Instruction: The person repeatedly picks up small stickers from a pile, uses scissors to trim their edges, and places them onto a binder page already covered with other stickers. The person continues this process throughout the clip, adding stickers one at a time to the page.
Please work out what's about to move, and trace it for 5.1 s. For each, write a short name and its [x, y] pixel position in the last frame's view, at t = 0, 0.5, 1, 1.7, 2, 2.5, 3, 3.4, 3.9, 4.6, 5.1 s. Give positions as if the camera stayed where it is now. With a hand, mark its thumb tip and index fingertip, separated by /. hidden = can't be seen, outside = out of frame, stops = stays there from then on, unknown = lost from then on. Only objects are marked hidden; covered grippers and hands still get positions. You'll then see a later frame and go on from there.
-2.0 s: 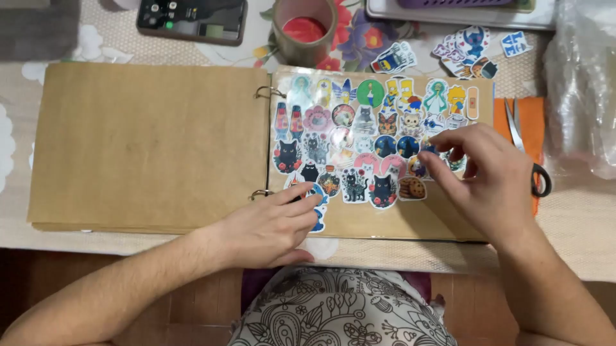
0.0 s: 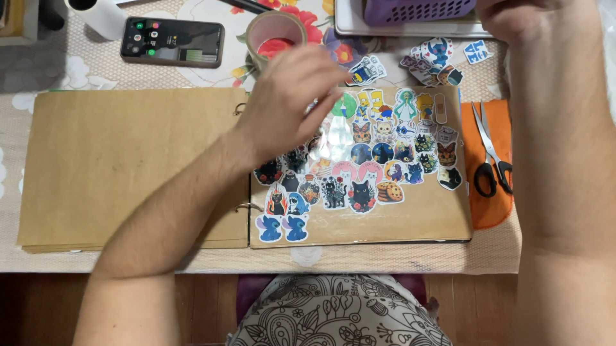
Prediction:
black-handled scissors: [490, 154] [490, 154] [490, 154] [490, 154] [490, 154] [487, 155] [493, 163] [437, 194] [403, 157] [398, 161] [481, 149]
strip of clear tape: hidden hidden hidden [411, 126] [410, 114] [387, 116] [379, 113] [382, 108] [369, 100] [376, 82] [383, 49]
left hand: [342, 87]/[350, 78] [390, 41]/[397, 33] [419, 15]/[429, 27] [402, 124]/[405, 82] [398, 117]/[386, 117] [371, 122]/[377, 121] [361, 123]/[367, 114] [359, 124]/[367, 120] [350, 116]/[356, 109] [360, 123]/[341, 53] [363, 111]/[317, 13]

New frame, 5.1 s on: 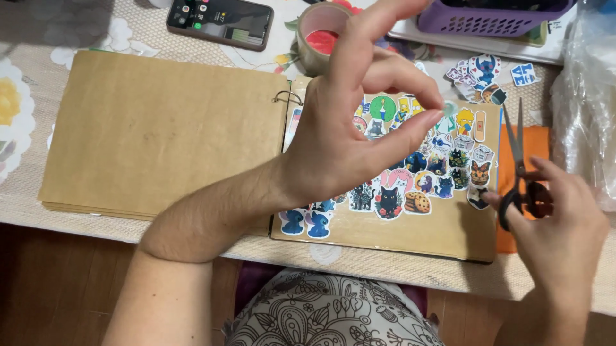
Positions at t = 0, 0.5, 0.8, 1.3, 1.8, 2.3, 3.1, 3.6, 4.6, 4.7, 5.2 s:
strip of clear tape: [479, 52] [492, 18] [496, 65] [500, 62] [448, 281] [452, 301] [445, 191] hidden hidden hidden hidden
small loop of clear tape: [445, 112] [445, 113] [445, 113] [450, 110] [475, 129] [449, 134] [458, 123] [428, 126] [446, 161] [443, 153] [449, 140]
left hand: [435, 114]/[416, 5] [425, 93]/[449, 44] [427, 83]/[469, 67] [432, 89]/[460, 62] [429, 169]/[443, 251] [432, 289]/[447, 248] [434, 169]/[444, 153] [417, 124]/outside [444, 166]/[443, 31] [445, 157]/[460, 93] [441, 143]/[426, 36]
right hand: [490, 197]/[530, 162] [484, 143]/[499, 132] [457, 113]/[462, 105] [465, 102]/[471, 104] [481, 125]/[478, 121] [464, 135]/[459, 131] [449, 128]/[461, 128] [428, 128]/[449, 125] [456, 164]/[468, 146] [450, 163]/[466, 146] [444, 147]/[467, 133]

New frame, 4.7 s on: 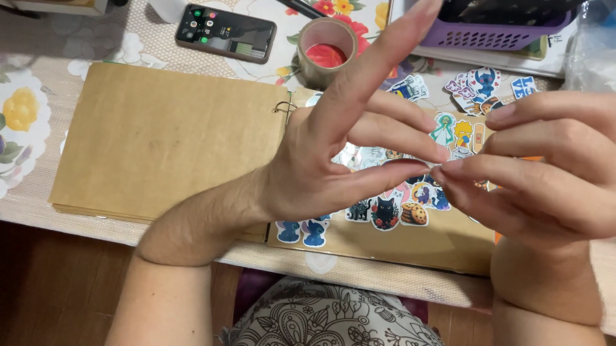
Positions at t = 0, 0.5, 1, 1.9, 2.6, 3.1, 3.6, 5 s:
strip of clear tape: hidden hidden hidden hidden hidden [464, 296] [450, 317] [441, 120]
small loop of clear tape: [432, 166] [439, 154] [438, 137] [427, 134] [436, 139] [430, 155] [429, 156] hidden
left hand: [434, 170]/[445, 110] [430, 157]/[411, 55] [427, 144]/[371, 3] [421, 136]/[374, 9] [422, 142]/[344, 3] [440, 264]/[436, 258] [432, 308]/[427, 227] [421, 148]/[421, 141]
right hand: [442, 177]/[457, 160] [436, 160]/[458, 147] [446, 143]/[465, 142] [431, 158]/[447, 138] [439, 137]/[463, 138] [449, 165]/[454, 152] [440, 170]/[444, 157] [431, 135]/[440, 142]

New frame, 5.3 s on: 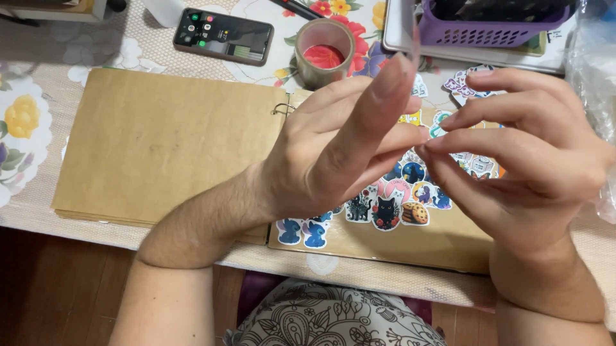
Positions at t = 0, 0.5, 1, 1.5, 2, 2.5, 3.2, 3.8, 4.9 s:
black-handled scissors: hidden hidden hidden hidden hidden [520, 175] [528, 196] [416, 161] [404, 188]
strip of clear tape: [409, 43] [388, 21] [380, 4] hidden hidden hidden hidden hidden hidden
small loop of clear tape: [424, 142] [422, 137] [428, 139] [424, 136] [421, 135] [418, 121] [417, 126] [413, 124] hidden
left hand: [419, 135]/[415, 94] [416, 132]/[419, 110] [424, 144]/[411, 67] [418, 139]/[409, 62] [420, 140]/[355, 7] [410, 133]/outside [411, 131]/[355, 8] [405, 132]/[333, 5] [387, 123]/[396, 7]
right hand: [423, 134]/[440, 142] [419, 137]/[444, 131] [427, 133]/[447, 131] [429, 143]/[444, 141] [427, 139]/[442, 137] [499, 177]/[513, 157] [528, 231]/[535, 203] [375, 207]/[402, 166] [415, 256]/[388, 217]

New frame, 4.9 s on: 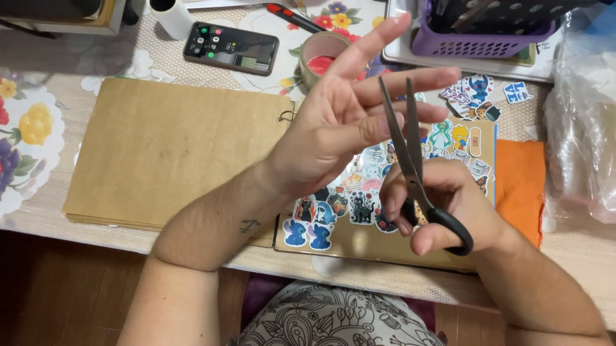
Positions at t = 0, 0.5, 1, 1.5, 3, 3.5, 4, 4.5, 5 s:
black-handled scissors: [414, 178] [531, 159] [537, 165] stops
strip of clear tape: hidden hidden hidden hidden hidden hidden [411, 253] [372, 181] hidden
Stitch sticker with hearts: [478, 88] [478, 88] [478, 88] [478, 88] [505, 94] [475, 148] [482, 159] [467, 176] [466, 191]
left hand: [395, 121]/[400, 19] [398, 106]/[377, 23] [388, 95]/[375, 24] [382, 86]/[366, 24] [388, 103]/[367, 25] [402, 162]/[465, 119] [429, 212]/[420, 220] [405, 164]/[441, 158] [427, 168]/[392, 70]
right hand: [422, 246]/[395, 213] [485, 198]/[508, 163] [525, 153]/[523, 145] [507, 97]/[516, 94] [502, 79]/[517, 82] [468, 171]/[455, 169] [472, 191]/[464, 188] [473, 194]/[457, 186] [470, 204]/[473, 192]

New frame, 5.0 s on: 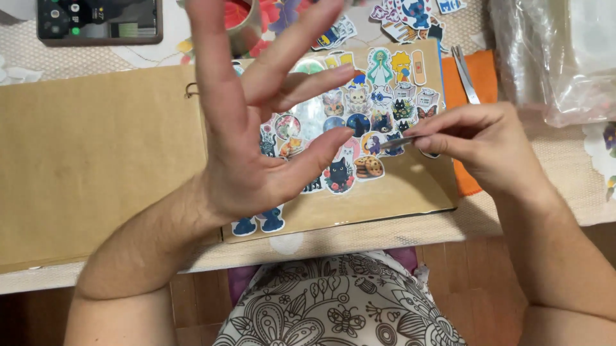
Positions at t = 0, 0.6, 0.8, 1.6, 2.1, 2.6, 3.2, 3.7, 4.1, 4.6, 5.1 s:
Stitch sticker with hearts: [399, 142] [403, 171] [403, 170] [403, 167] [398, 165] [400, 165] [400, 165] [400, 165] [400, 165] [400, 165] hidden
Stitch sticker with hearts: [416, 12] [416, 12] [416, 12] [416, 12] [416, 12] [416, 12] [437, 18] [448, 21] [430, 18] [381, 8] [381, 8]
small blue Stitch sticker: hidden hidden hidden hidden hidden hidden hidden hidden hidden outside [283, 150]
left hand: [345, 127]/[205, 6] [365, 171]/[378, 94] [357, 181]/[392, 120] [353, 190]/[392, 134] [361, 190]/[384, 114] [259, 108]/[238, 40] [233, 101]/[206, 49] [238, 103]/[212, 52] [237, 104]/[208, 51] [239, 106]/[206, 51] [277, 158]/[227, 98]
right hand: [419, 146]/[420, 132] [417, 167]/[417, 150] [416, 167]/[419, 148] [414, 165]/[421, 145] [403, 184]/[397, 180] [408, 79]/[405, 71] [414, 19]/outside outside [385, 14]/[404, 2] outside [305, 152]/[298, 154]

